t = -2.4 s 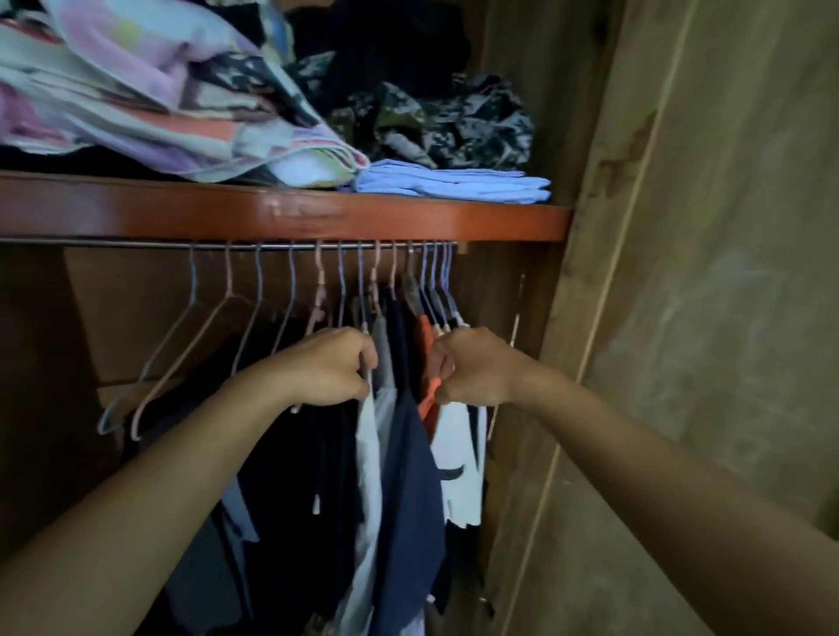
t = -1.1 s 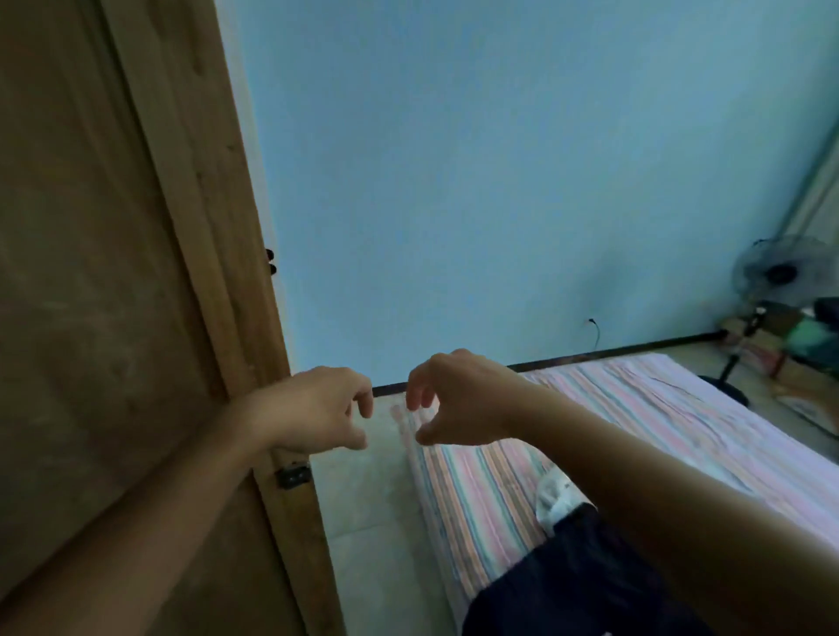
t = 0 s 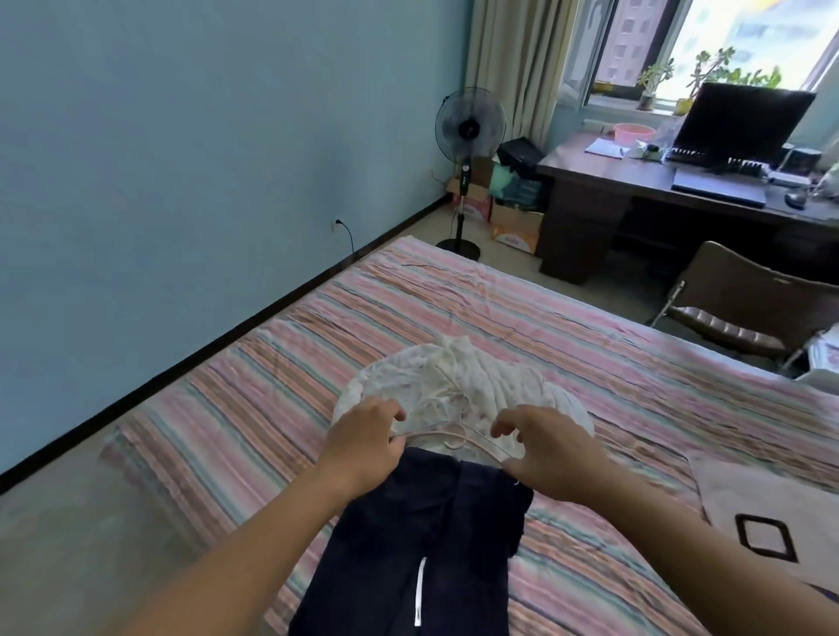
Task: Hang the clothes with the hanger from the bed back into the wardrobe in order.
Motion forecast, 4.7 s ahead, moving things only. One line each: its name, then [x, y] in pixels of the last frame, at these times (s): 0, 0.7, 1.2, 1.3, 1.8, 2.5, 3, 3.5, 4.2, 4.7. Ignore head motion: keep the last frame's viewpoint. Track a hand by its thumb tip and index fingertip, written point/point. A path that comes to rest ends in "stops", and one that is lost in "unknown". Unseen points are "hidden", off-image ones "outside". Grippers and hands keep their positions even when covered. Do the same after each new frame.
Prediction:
navy trousers on blue wire hanger: [419, 538] [419, 538] [425, 526] [425, 527] [428, 515] [388, 520] [257, 598] outside hidden hidden
left hand: [401, 428]/[404, 412] [412, 429]/[411, 426] [403, 441]/[408, 433] [401, 437]/[407, 434] [384, 421]/[393, 421] [288, 441]/[299, 443] [35, 498]/[44, 506] unknown
right hand: [505, 454]/[488, 431] [509, 443]/[502, 427] [508, 462]/[504, 444] [508, 463]/[504, 451] [505, 442]/[501, 445] [460, 429]/[459, 432] [336, 418]/[314, 441] unknown

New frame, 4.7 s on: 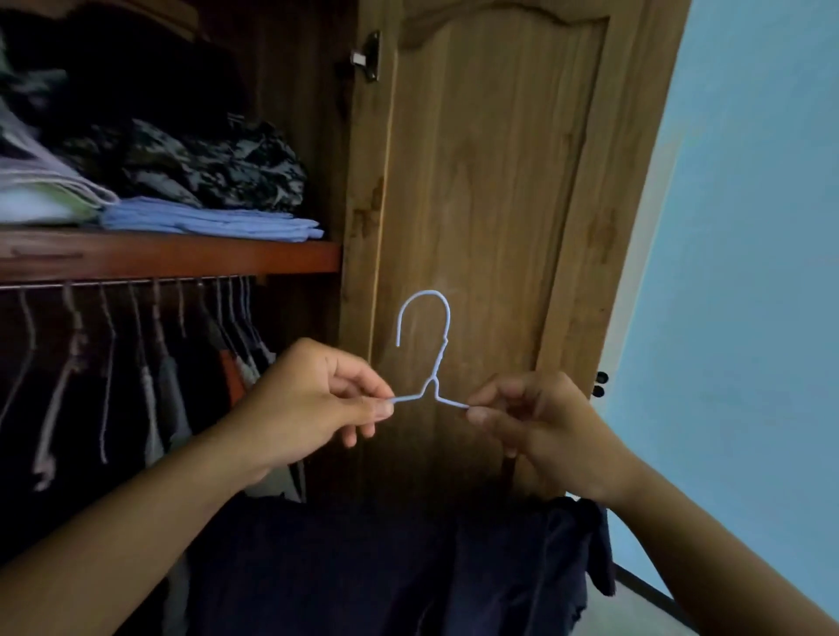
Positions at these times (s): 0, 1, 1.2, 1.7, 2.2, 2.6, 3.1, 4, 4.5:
navy trousers on blue wire hanger: [400, 557] outside outside outside outside outside outside outside outside
left hand: [393, 407]/[394, 408] outside outside outside outside outside outside outside outside
right hand: [470, 413]/[469, 421] [41, 425]/[36, 437] outside outside outside outside outside outside outside

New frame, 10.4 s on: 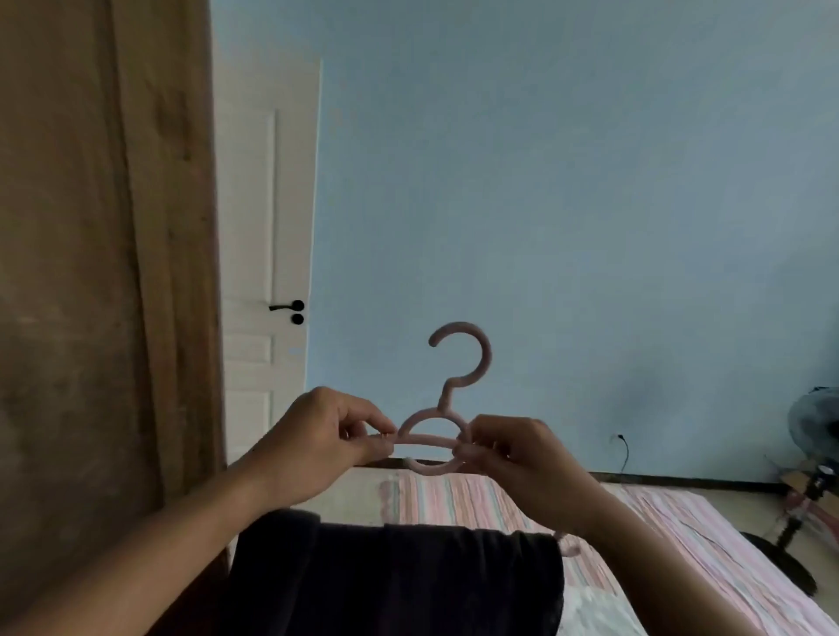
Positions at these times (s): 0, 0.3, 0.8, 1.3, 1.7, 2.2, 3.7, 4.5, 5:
dark trousers on pink plastic hanger: [400, 570] [281, 577] outside outside hidden hidden hidden hidden hidden
left hand: [400, 442]/[403, 434] [255, 438]/[271, 419] outside unknown
right hand: [457, 445]/[462, 462] [328, 428]/[345, 448] outside outside unknown

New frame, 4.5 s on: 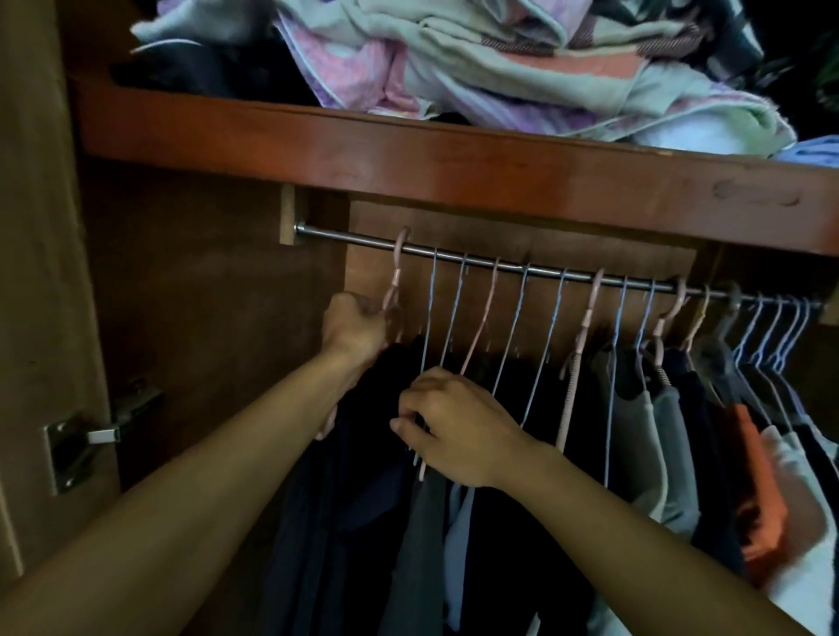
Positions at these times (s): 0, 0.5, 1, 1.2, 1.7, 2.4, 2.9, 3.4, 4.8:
dark trousers on pink plastic hanger: [321, 492] [321, 472] [301, 484] [301, 484] [301, 484] hidden hidden hidden hidden
left hand: [392, 312]/[388, 316] [380, 333]/[389, 317] [403, 374]/[415, 338] [450, 444]/[461, 383] outside/[629, 524] unknown
right hand: [393, 417]/[414, 429] [392, 420]/[401, 428] [427, 431]/[426, 419] [477, 453]/[473, 428] outside/[779, 611] unknown

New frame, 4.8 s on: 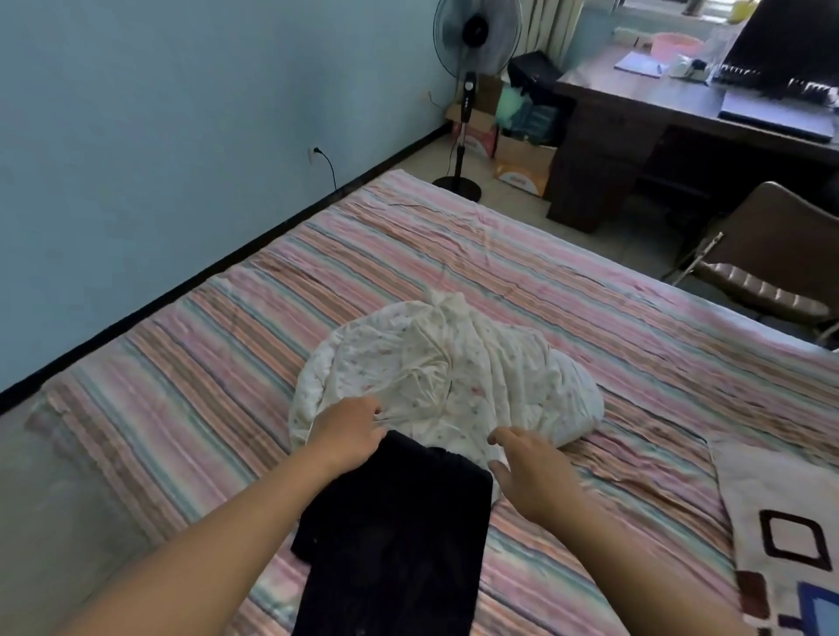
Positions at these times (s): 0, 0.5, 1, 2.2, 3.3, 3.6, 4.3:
black trousers on clear plastic hanger: [400, 531] [400, 531] [411, 518] outside hidden hidden hidden
left hand: [386, 422]/[381, 404] [409, 433]/[404, 411] [390, 425]/[401, 425] outside unknown
right hand: [487, 453]/[485, 431] [489, 457]/[495, 434] [478, 459]/[482, 462] [229, 617]/[236, 603] unknown

